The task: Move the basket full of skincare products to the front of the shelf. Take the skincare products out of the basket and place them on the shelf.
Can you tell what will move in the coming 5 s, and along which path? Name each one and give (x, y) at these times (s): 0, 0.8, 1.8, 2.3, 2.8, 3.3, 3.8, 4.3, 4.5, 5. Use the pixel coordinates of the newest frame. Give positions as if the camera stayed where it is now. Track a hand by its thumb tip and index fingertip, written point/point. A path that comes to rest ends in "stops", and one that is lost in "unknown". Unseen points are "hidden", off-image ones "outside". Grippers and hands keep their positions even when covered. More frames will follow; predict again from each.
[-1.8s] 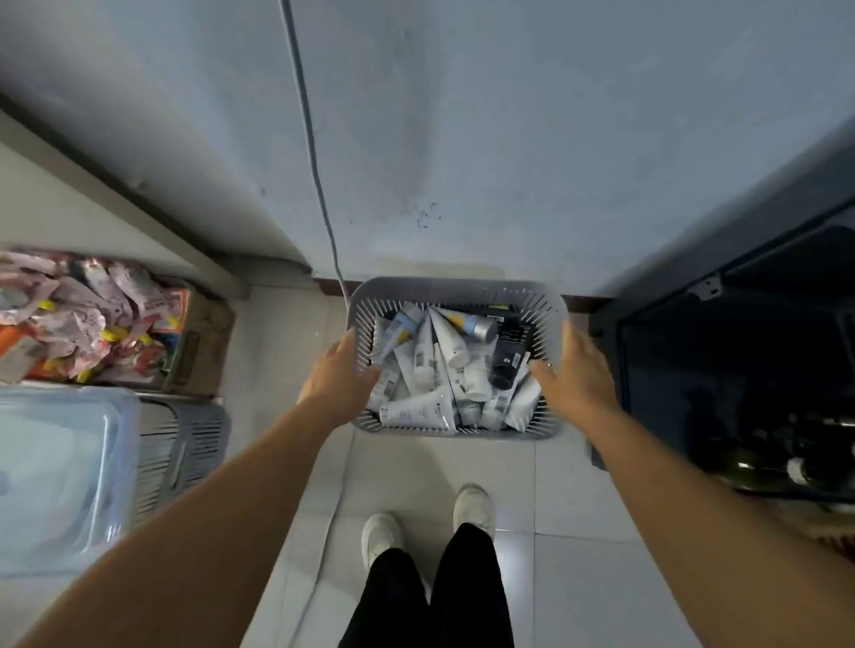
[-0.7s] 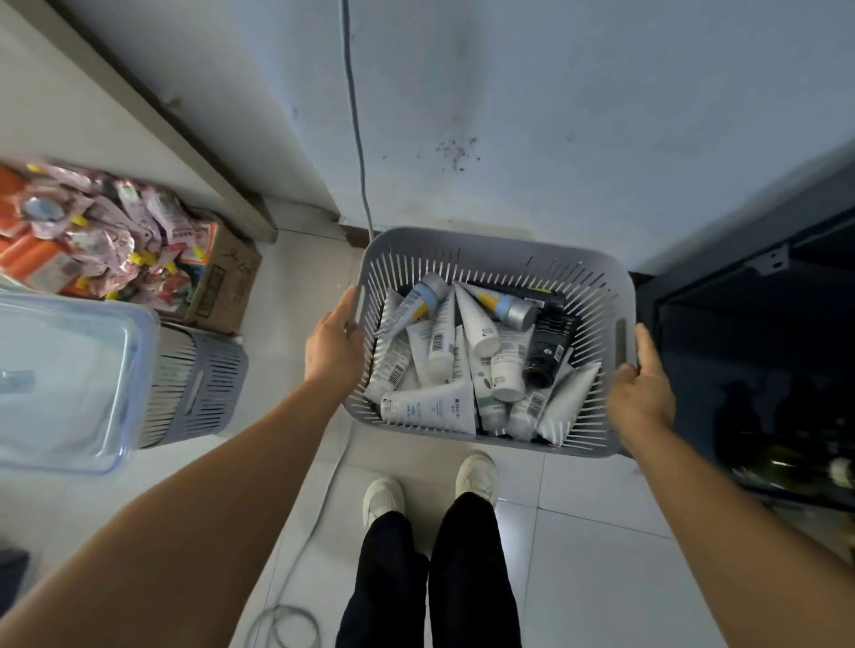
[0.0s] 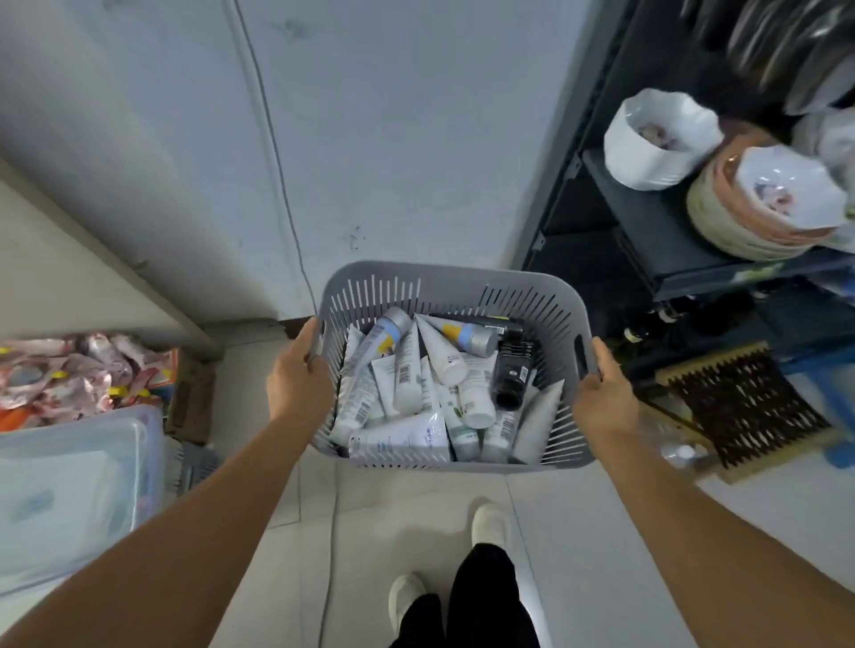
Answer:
gray plastic basket: (452, 366) outside outside outside outside outside outside stops
Nivea Men face wash tube: (378, 341) (378, 341) (378, 341) (378, 341) (378, 341) (378, 341) (378, 341) (378, 341) (378, 341) outside
Nivea Men face wash tube: (461, 334) (461, 334) (461, 334) (461, 334) (461, 334) (461, 334) (461, 334) (461, 334) (461, 334) outside
left hand: (311, 359)/(317, 315) (783, 549)/(790, 494) outside outside outside outside outside outside outside outside
right hand: (595, 376)/(596, 341) outside outside outside outside outside outside outside outside outside

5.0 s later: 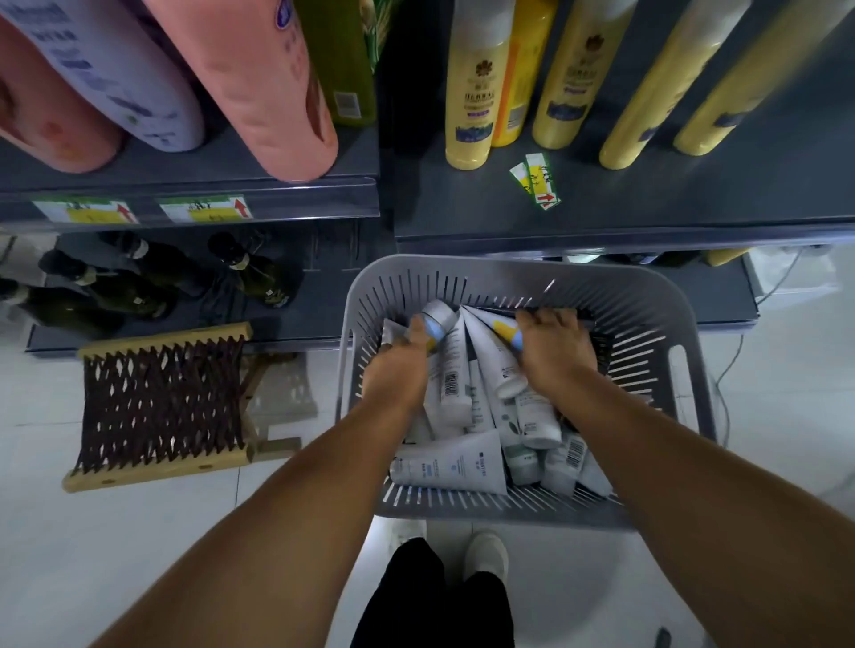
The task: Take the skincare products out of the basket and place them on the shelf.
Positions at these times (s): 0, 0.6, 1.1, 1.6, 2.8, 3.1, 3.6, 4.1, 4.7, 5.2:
Nivea Men face wash tube: (430, 327) (503, 351) outside hidden outside outside outside stops
Nivea Men face wash tube: (505, 330) (603, 304) hidden hidden outside outside hidden hidden hidden hidden
left hand: (409, 360)/(411, 312) (473, 338)/(461, 318) outside unknown
right hand: (525, 344)/(525, 309) (589, 344)/(583, 325) outside unknown

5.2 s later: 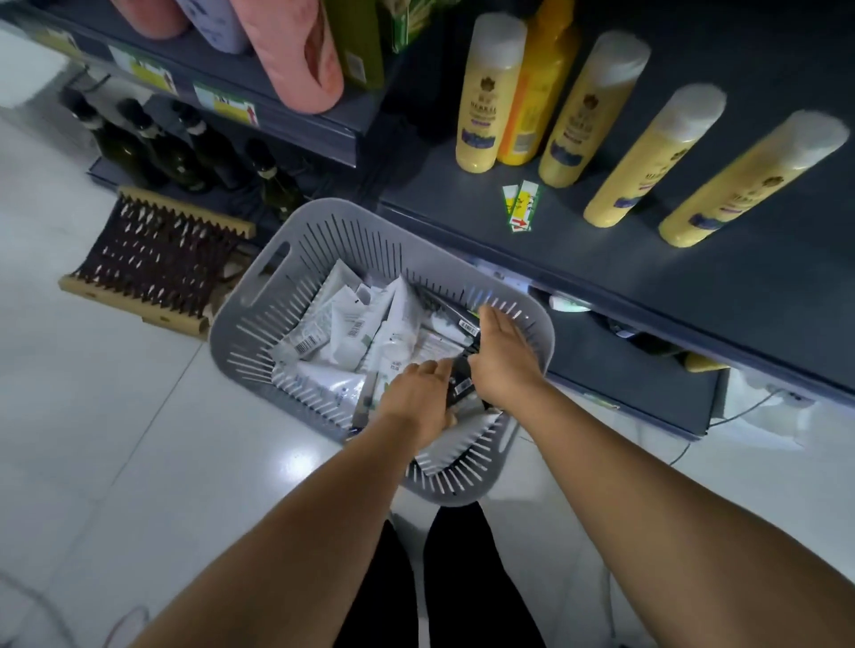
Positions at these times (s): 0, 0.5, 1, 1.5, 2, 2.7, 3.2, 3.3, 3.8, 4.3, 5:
black tube with red label: (461, 377) (410, 352) (378, 333) (402, 330) (391, 290) outside hidden hidden hidden hidden hidden
black tube with purple label: (452, 315) (446, 320) (440, 325) (446, 331) (456, 312) outside hidden hidden hidden outside outside
left hand: (453, 413)/(450, 354) (364, 381)/(388, 325) (327, 372)/(352, 325) (370, 366)/(368, 331) (382, 331)/(374, 332) (716, 46)/outside unknown
right hand: (479, 355)/(489, 297) (468, 353)/(467, 300) (441, 350)/(461, 328) (462, 359)/(475, 334) (440, 300)/(456, 298) outside unknown

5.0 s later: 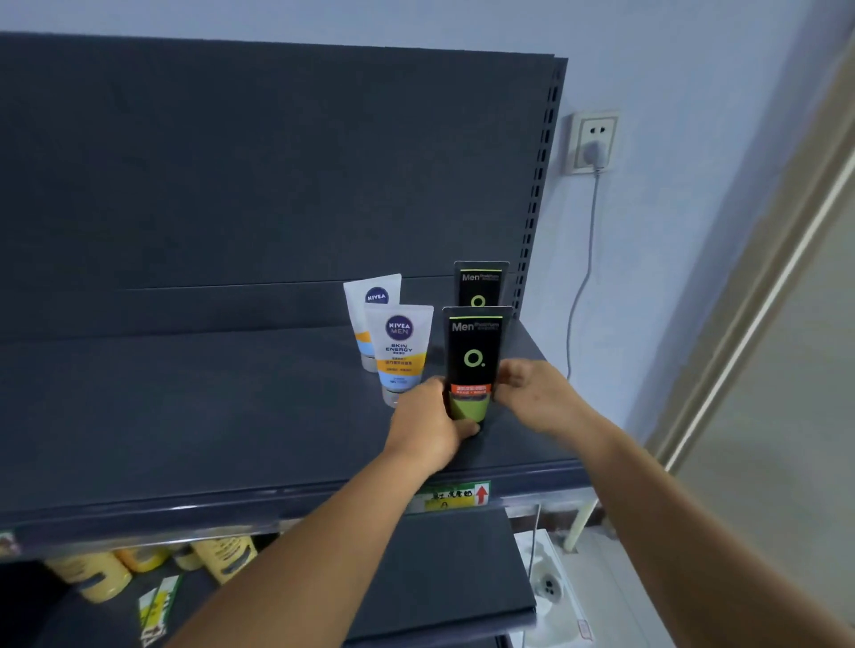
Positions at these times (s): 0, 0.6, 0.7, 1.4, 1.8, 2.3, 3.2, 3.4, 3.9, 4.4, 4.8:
black tube with red label: (473, 363) (490, 353) stops
left hand: (479, 425)/(460, 391) (475, 420)/(447, 378) (448, 436)/(425, 393) outside outside outside outside outside outside outside outside
right hand: (494, 393)/(479, 384) (492, 397)/(496, 367) (471, 408)/(502, 362) outside outside outside outside outside outside outside outside

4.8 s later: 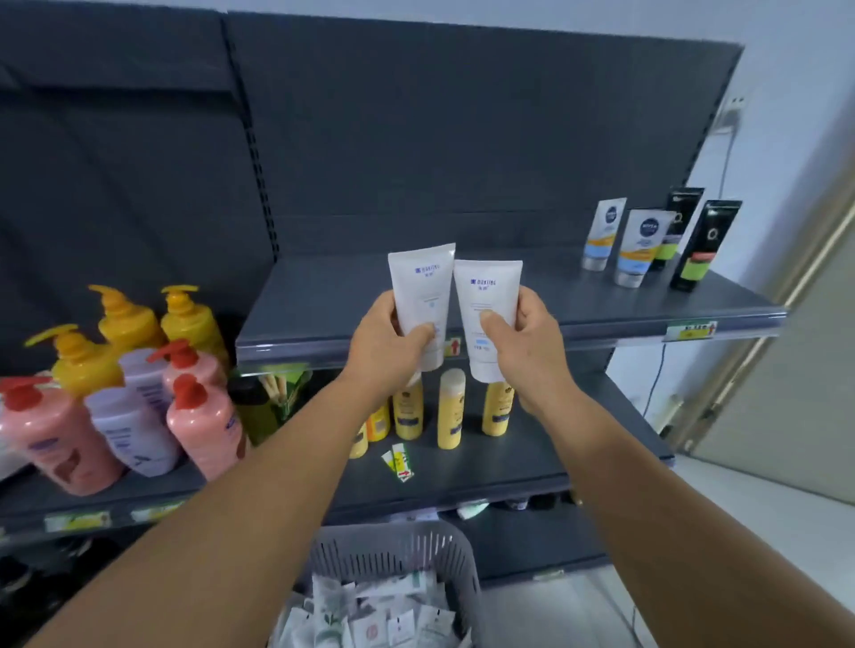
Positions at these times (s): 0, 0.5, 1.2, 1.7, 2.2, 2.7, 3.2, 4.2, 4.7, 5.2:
white cleanser tube: (422, 303) (520, 241) (521, 236) stops
white cleanser tube: (488, 317) (577, 235) (562, 235) stops
white cleanser tube: outside outside outside outside outside outside outside outside outside (347, 590)
white cleanser tube: outside outside outside outside outside outside outside outside outside (406, 584)
left hand: (431, 322)/(416, 294) (522, 255)/(512, 234) (523, 249)/(512, 234) (500, 278)/(479, 242) (398, 447)/(374, 398) (365, 599)/(340, 542) outside/(341, 625) (355, 625)/(351, 611) (343, 619)/(337, 614) (346, 556)/(342, 553)
right hand: (486, 311)/(493, 286) (578, 234)/(581, 216) (563, 238)/(565, 230) (538, 275)/(560, 243) (423, 445)/(442, 397) (405, 577)/(420, 521) outside/(407, 596) (459, 642)/(451, 634) outside/(441, 632) (401, 553)/(408, 545)

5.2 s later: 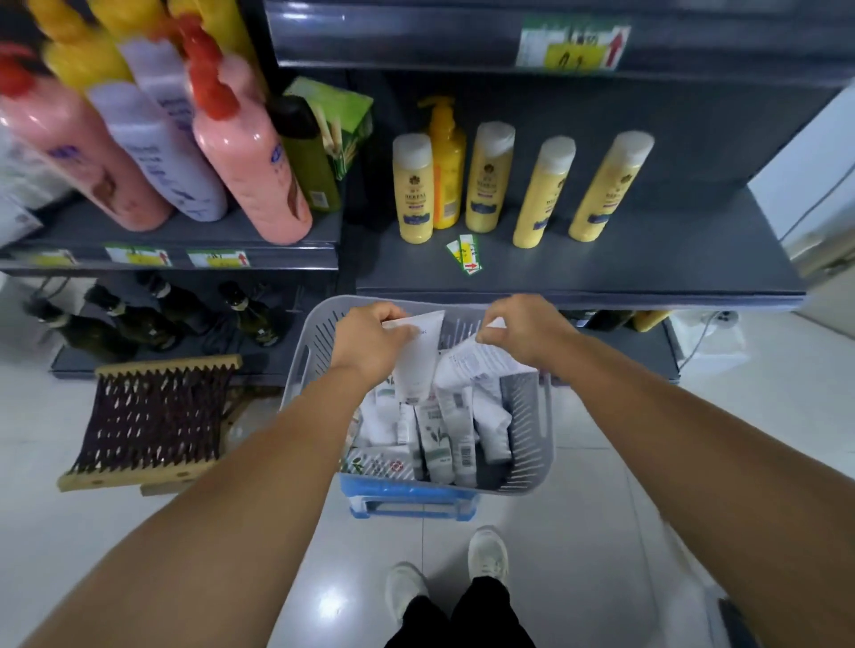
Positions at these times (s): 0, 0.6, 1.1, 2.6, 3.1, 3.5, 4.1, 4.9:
white cleanser tube: (415, 355) (611, 5) outside outside outside outside outside hidden
white cleanser tube: (478, 362) outside outside outside outside outside outside hidden
left hand: (414, 324)/(409, 321) outside outside outside outside (507, 152)/(470, 55) (404, 370)/(383, 314) (401, 399)/(380, 363)
right hand: (475, 332)/(481, 327) outside outside outside outside (545, 156)/(591, 51) (446, 362)/(466, 304) (436, 408)/(452, 353)

